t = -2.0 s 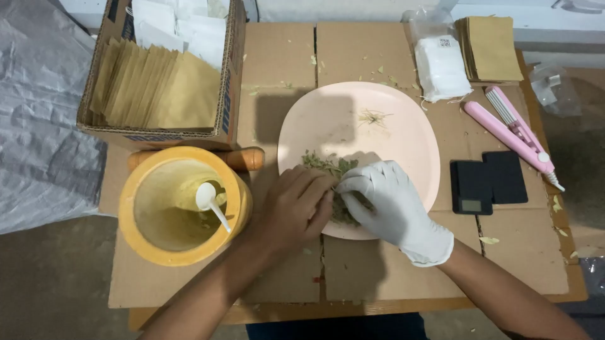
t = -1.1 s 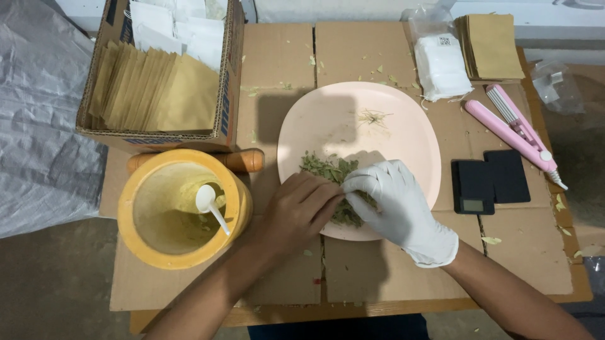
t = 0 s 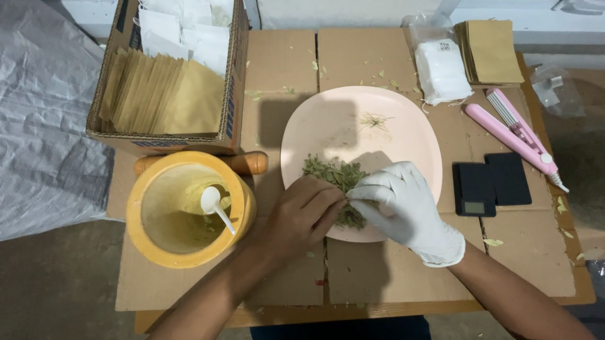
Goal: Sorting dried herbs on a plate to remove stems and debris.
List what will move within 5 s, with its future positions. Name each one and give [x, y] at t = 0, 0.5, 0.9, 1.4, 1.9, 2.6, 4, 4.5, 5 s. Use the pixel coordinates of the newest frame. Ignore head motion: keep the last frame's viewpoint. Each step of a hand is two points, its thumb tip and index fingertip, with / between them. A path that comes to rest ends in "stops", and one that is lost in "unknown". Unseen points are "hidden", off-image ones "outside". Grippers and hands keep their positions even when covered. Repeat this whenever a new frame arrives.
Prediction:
pile of dried green herbs: [341, 187] [341, 189] [345, 198] [345, 198] [345, 198] [340, 197] [353, 196] stops
left hand: [343, 199]/[347, 200] [340, 195]/[344, 195] [334, 193]/[337, 195] [337, 197]/[339, 195] [337, 196]/[338, 193] [338, 194]/[340, 194] [334, 188]/[338, 178] stops
right hand: [354, 199]/[353, 192] [356, 197]/[355, 194] [385, 160]/[385, 162] [391, 123]/[396, 117] [388, 127]/[391, 111] [345, 187]/[347, 182] [387, 126]/[392, 112] [363, 224]/[353, 218] [336, 217]/[328, 208]

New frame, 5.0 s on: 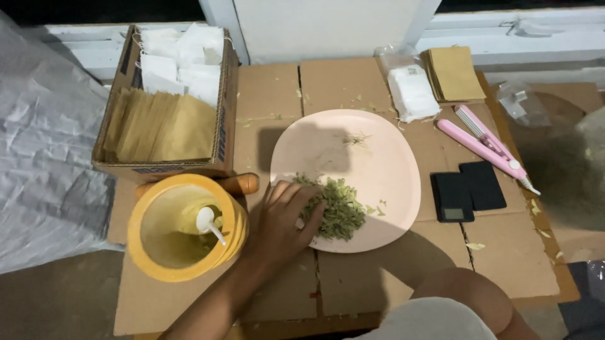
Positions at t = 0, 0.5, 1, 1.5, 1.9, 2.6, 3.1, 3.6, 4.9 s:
left hand: [324, 204]/[322, 193] [320, 202]/[320, 191] [299, 198]/[304, 190] [302, 202]/[311, 186] [306, 199]/[314, 187] [326, 208]/[328, 192] [310, 211]/[322, 192] [328, 211]/[330, 193] [317, 200]/[320, 196]
right hand: [320, 225]/[312, 218] [288, 240]/[282, 231] [268, 263]/[265, 250] [324, 223]/[324, 191] [333, 203]/[326, 188] [339, 193]/[329, 175] [347, 197]/[330, 181] [342, 196]/[329, 179] [345, 201]/[327, 196]

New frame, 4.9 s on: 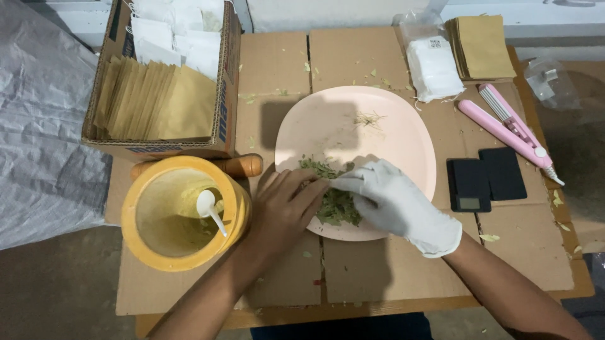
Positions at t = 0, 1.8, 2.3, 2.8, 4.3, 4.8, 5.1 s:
pile of dried green herbs: [337, 196] [337, 198] [326, 190] [320, 191] [340, 195] stops
left hand: [322, 187]/[325, 183] [310, 283]/[314, 280] [295, 320]/[283, 318] unknown
right hand: [351, 188]/[332, 182] [378, 145]/[376, 140] [329, 192]/[330, 182] [327, 185]/[323, 184] [340, 174]/[344, 170] [335, 181]/[333, 171] [341, 178]/[335, 170]

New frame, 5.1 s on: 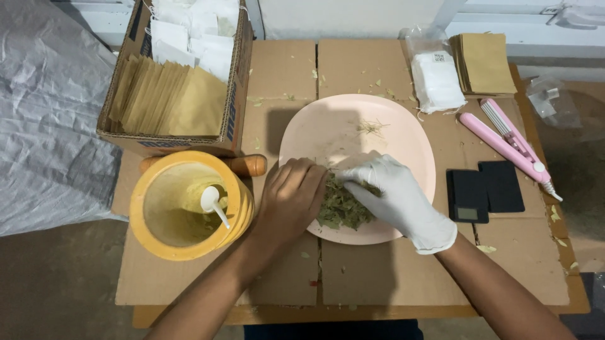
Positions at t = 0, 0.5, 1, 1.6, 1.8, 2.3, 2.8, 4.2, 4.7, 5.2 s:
left hand: [323, 173]/[322, 173] [332, 181]/[330, 180] [327, 182]/[327, 176] [323, 186]/[324, 186] [321, 185]/[324, 182] [325, 182]/[331, 177] [323, 178]/[327, 176] [331, 179]/[327, 166] [332, 179]/[327, 168] [322, 173]/[322, 165]
right hand: [344, 184]/[338, 176] [349, 182]/[348, 160] [361, 159]/[361, 160] [381, 129]/[385, 129] [384, 132]/[385, 125] [336, 187]/[343, 177] [343, 174]/[342, 173] [364, 147]/[363, 146] [380, 120]/[383, 119] [392, 129]/[394, 118]

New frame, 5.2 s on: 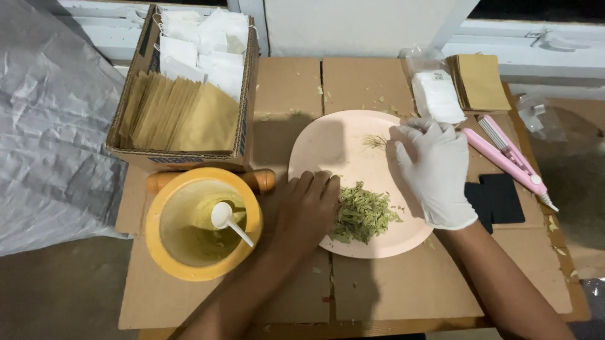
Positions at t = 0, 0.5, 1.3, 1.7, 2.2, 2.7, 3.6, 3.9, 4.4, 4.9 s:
left hand: [335, 188]/[335, 180] [320, 184]/[324, 178] [320, 179]/[327, 165] [303, 176]/[308, 156] [306, 176]/[310, 157] [307, 181]/[312, 155] [346, 192]/[344, 187] [338, 191]/[337, 187] [343, 191]/[338, 182] [336, 188]/[332, 165]
right hand: [400, 144]/[402, 134] [363, 191]/[368, 186] [358, 179]/[348, 183] [346, 175]/[339, 180] [350, 169]/[352, 169] [346, 173]/[349, 150] [355, 175]/[358, 172] [353, 180]/[360, 172] [351, 186]/[361, 182] [391, 143]/[397, 141]

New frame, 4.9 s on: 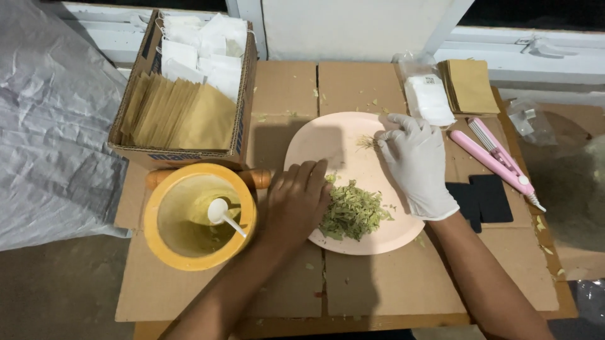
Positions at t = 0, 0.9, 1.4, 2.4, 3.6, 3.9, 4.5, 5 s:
pile of dried green herbs: [350, 211] [350, 211] [357, 206] [358, 201] [358, 209] [355, 208] [360, 215] [360, 215]
left hand: [328, 185]/[324, 163] [317, 179]/[324, 174] [340, 200]/[347, 197] [358, 212]/[361, 204] [361, 216]/[362, 208] [364, 220]/[360, 213] [352, 203]/[350, 195] [346, 200]/[348, 194]
right hand: [382, 143]/[387, 142] [382, 149]/[384, 146] [393, 204]/[396, 195] [385, 211]/[393, 207] [367, 222]/[372, 205] [363, 214]/[365, 205] [389, 146]/[393, 145] [380, 145]/[383, 143]

